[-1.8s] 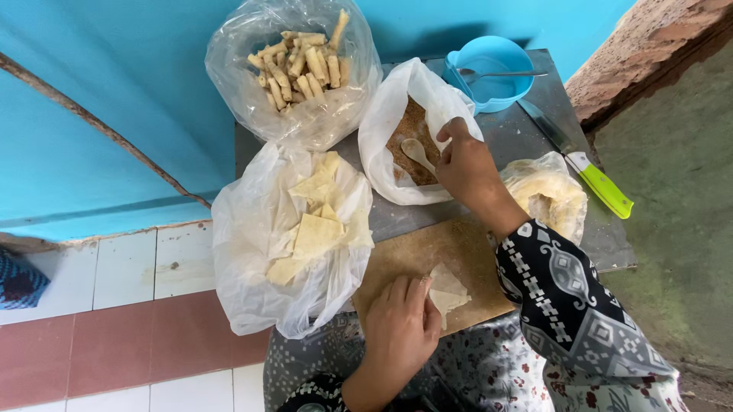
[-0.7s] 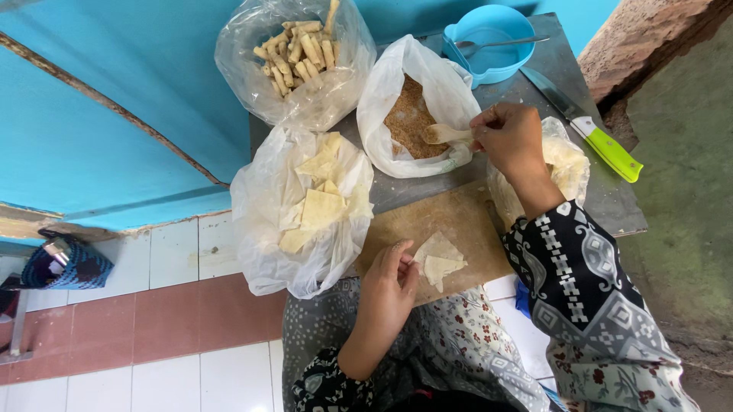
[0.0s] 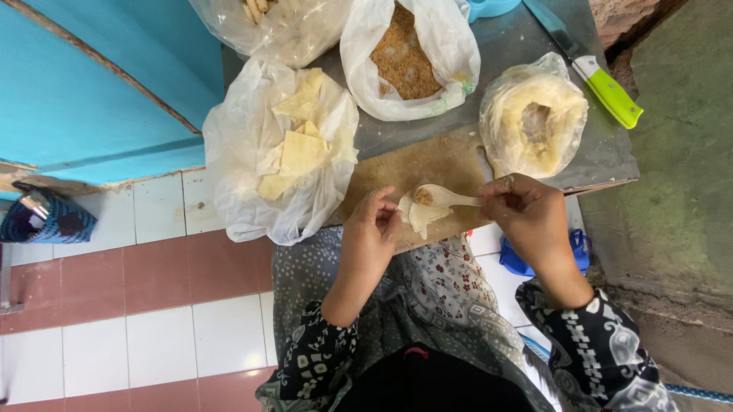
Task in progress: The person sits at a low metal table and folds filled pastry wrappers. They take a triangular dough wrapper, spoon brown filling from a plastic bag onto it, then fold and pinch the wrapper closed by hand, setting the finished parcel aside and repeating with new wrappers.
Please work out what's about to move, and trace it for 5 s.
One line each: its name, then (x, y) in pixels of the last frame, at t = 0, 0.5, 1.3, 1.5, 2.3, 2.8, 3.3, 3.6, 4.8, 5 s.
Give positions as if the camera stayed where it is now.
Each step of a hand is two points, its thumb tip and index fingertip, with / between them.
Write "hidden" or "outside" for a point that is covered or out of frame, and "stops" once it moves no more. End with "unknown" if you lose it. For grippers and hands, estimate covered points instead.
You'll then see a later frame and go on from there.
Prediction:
small cream plastic spoon: (447, 198) (435, 227) (389, 59) (378, 16) stops
thin pale dough wrapper: (423, 213) (419, 206) (403, 207) (396, 210) (395, 195) (390, 198) (389, 193) (392, 187) (388, 185) (381, 184)
left hand: (400, 213)/(392, 189) (399, 210)/(388, 183) (392, 218)/(384, 184) (383, 221)/(377, 201) (390, 209)/(385, 200) (378, 217)/(383, 204) (380, 214)/(379, 204) (385, 201)/(381, 194) (380, 195)/(375, 179) (379, 192)/(380, 158)
right hand: (484, 200)/(482, 193) (450, 276)/(436, 253) unknown

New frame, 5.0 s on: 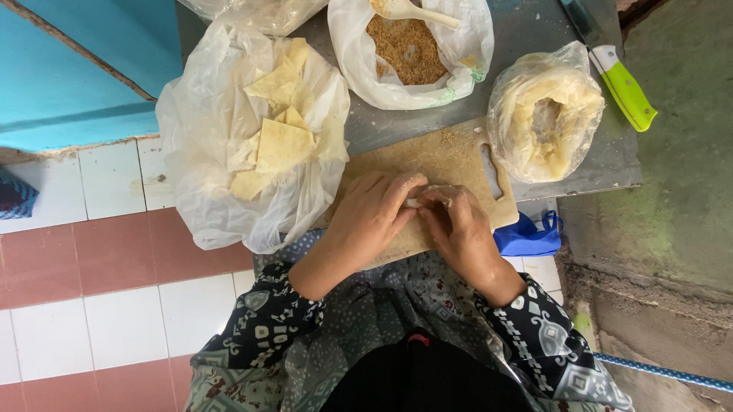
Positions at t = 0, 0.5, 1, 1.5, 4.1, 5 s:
left hand: (414, 212)/(418, 179) (407, 206)/(431, 163) (404, 193)/(437, 155) (413, 189)/(439, 142) (153, 49)/(117, 24) (262, 143)/(278, 139)
right hand: (423, 211)/(431, 192) (422, 208)/(435, 190) (422, 205)/(435, 183) (423, 201)/(436, 181) (323, 20)/outside (295, 169)/(282, 126)

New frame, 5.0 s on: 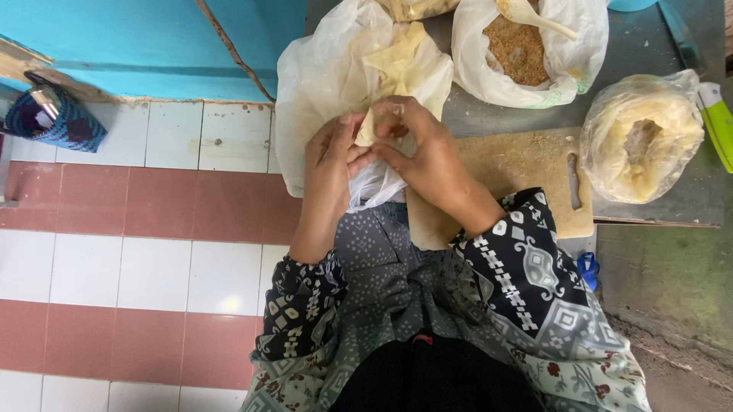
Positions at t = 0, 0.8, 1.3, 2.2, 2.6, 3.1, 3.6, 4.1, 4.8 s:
triangular dough wrapper: (368, 128) (393, 142) (455, 216) (480, 265) (445, 241) (425, 222) (467, 248) (488, 260) (480, 262)
triangular dough wrapper: hidden hidden hidden hidden (490, 234) (458, 118) stops
left hand: (350, 120)/(362, 120) (382, 161)/(394, 144) (446, 231)/(443, 216) (466, 273)/(468, 267) (401, 245)/(405, 242) (407, 227)/(403, 204) (455, 255)/(449, 235) (466, 265)/(475, 257) (465, 268)/(465, 255)
right hand: (378, 149)/(381, 104) (403, 163)/(417, 113) (460, 236)/(486, 202) (488, 271)/(520, 241) (537, 241)/(555, 222) (449, 208)/(449, 183) (485, 250)/(496, 222) (502, 259)/(519, 236) (479, 274)/(514, 253)

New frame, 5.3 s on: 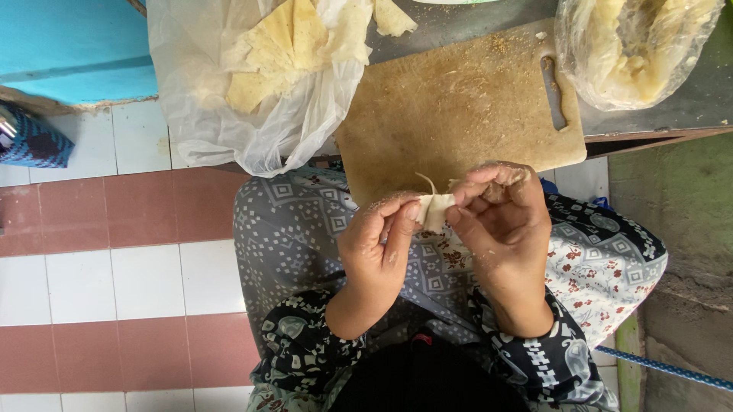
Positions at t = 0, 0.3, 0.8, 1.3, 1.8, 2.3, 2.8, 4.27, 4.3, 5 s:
triangular dough wrapper: (432, 209) (415, 200) (375, 180) (434, 174) (428, 113) (418, 118) stops
thin dough wrapper piece: hidden (453, 199) (527, 85) (503, 41) (503, 41) (493, 39) (427, 166) (464, 152) (467, 144) (440, 123)
small torn dough scrap: hidden hidden hidden hidden hidden hidden hidden (320, 176) (306, 146) (262, 15)
left hand: (418, 207)/(415, 197) (390, 197)/(396, 190) (350, 181)/(339, 164) (427, 181)/(413, 153) (410, 116)/(397, 69) (396, 106)/(383, 88) (420, 163)/(431, 151) (323, 189)/(328, 176) (316, 169)/(313, 145) (312, 46)/outside
right hand: (449, 212)/(475, 175) (466, 201)/(496, 163) (529, 67)/(541, 38) (453, 195)/(476, 131) (481, 97)/(482, 51) (521, 47)/(516, 24) (462, 180)/(493, 115) (457, 168)/(485, 103) (458, 162)/(486, 96) (428, 145)/(452, 53)

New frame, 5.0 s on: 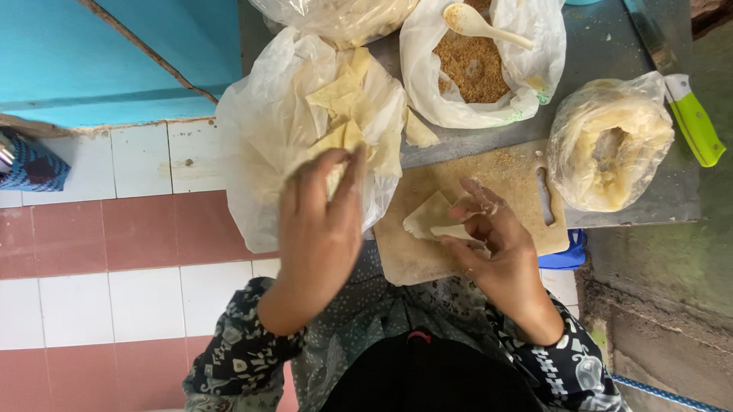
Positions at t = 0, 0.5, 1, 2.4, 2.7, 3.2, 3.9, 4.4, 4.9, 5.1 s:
small cream plastic spoon: (486, 30) (486, 30) (486, 30) (486, 30) (486, 30) (486, 30) (485, 50) (509, 54) (505, 73) (504, 131)
triangular dough wrapper: (428, 215) (428, 215) (428, 215) (444, 218) (434, 225) (442, 222) stops
thin dough wrapper piece: (456, 233) (434, 260) (439, 237) hidden hidden hidden hidden hidden hidden hidden
left hand: (369, 195)/(362, 152) (431, 252)/(424, 236) (418, 231)/(419, 214) (438, 262)/(433, 231) (423, 253)/(430, 226) (423, 232)/(411, 214) (423, 229)/(421, 208) (418, 228)/(416, 205) (419, 229)/(411, 200) (419, 230)/(410, 199)
right hand: (445, 247)/(464, 181) (454, 257)/(467, 205) (476, 238)/(487, 215) (492, 218)/(462, 186) (473, 223)/(438, 196) (555, 138)/(567, 97) (515, 60)/(538, 3) (539, 57)/outside (552, 77)/(597, 11) (561, 135)/(599, 66)

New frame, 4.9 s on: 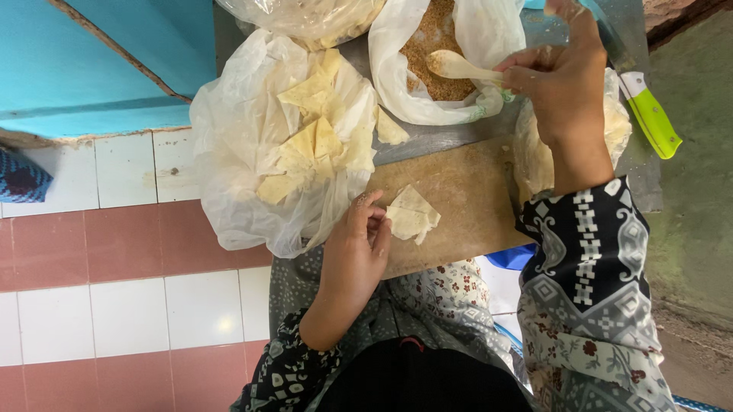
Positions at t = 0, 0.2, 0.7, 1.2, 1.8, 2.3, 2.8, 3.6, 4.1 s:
small cream plastic spoon: (467, 71) (467, 125) (437, 219) (441, 230) (458, 62) stops
left hand: (388, 223)/(379, 194) (387, 224)/(377, 193) (391, 223)/(377, 187) (398, 223)/(382, 183) (401, 226)/(396, 188) (403, 225)/(398, 193) (405, 228)/(411, 210) (406, 226)/(404, 216) (400, 228)/(402, 215)
right hand: (509, 73)/(546, 10) (518, 126)/(549, 60) (474, 236)/(488, 195) (452, 268)/(435, 257) (440, 219)/(461, 165) (413, 217)/(444, 151) (423, 220)/(438, 167) (419, 219)/(457, 168) (415, 220)/(436, 167)

